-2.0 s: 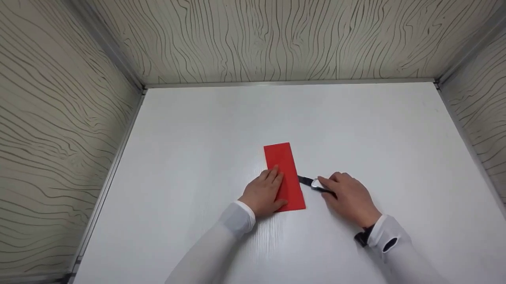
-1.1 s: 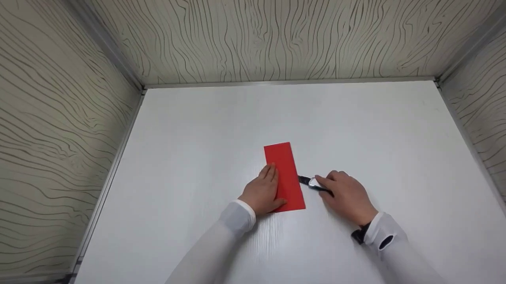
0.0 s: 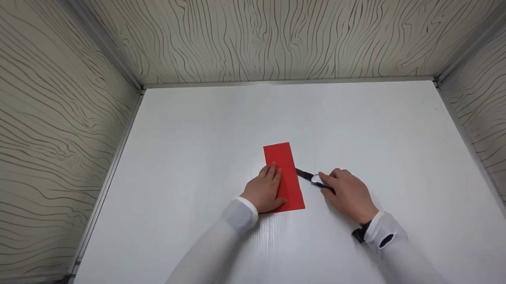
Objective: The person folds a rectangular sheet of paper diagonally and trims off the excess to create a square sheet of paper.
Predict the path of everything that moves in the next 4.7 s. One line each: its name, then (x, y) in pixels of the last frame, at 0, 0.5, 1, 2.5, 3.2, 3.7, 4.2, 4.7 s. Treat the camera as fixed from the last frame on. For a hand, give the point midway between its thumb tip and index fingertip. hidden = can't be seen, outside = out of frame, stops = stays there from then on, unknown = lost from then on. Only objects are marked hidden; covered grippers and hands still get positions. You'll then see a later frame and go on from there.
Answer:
black and silver utility knife: (320, 181) (314, 177) (314, 176) (314, 171) (311, 168) (317, 165) (310, 161) (307, 158)
right hand: (327, 188) (321, 184) (320, 182) (321, 177) (317, 174) (324, 171) (317, 167) (313, 164)

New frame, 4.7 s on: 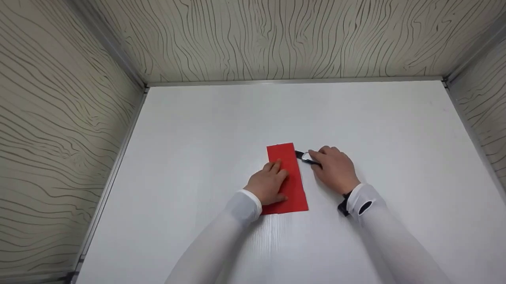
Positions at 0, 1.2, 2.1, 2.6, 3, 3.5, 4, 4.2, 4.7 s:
black and silver utility knife: (311, 159) (344, 152) (380, 163) (380, 163) (384, 165) stops
red paper sheet with diagonal fold: (288, 181) (288, 181) (288, 182) (289, 182) (288, 183) (283, 194) (271, 188) stops
right hand: (317, 165) (352, 159) (386, 170) (387, 170) (317, 180) (288, 193) (286, 199) (279, 199) (280, 199)

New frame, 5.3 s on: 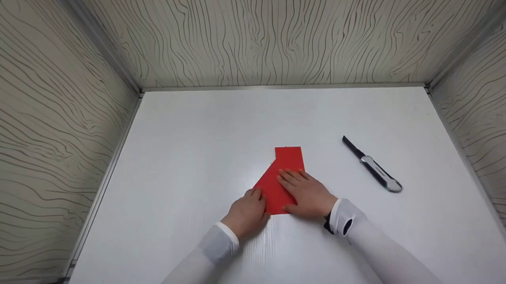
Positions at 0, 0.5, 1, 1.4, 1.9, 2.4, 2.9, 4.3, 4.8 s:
red paper sheet with diagonal fold: (272, 189) (278, 189) (279, 189) (280, 188) (279, 188) (279, 188) (281, 193) (279, 167) (275, 171)
narrow red paper strip: (292, 177) (310, 177) (324, 177) stops
left hand: (271, 212) (271, 213) (272, 210) (273, 208) (272, 207) (273, 207) (274, 198) (254, 172) (251, 182)
right hand: (287, 200) (304, 198) (318, 194) (305, 184) (295, 181) (293, 178) (296, 179) (322, 173) (313, 174)

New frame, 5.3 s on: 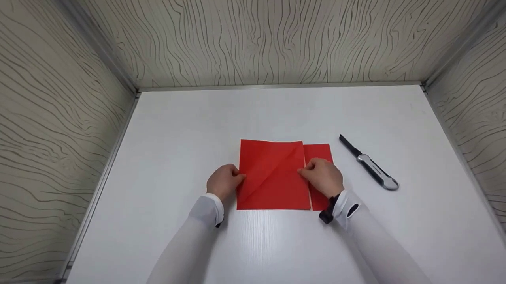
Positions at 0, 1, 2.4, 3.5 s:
left hand: (249, 185) (249, 182) (265, 179) (264, 181)
right hand: (309, 179) (310, 180) (289, 181) (296, 172)

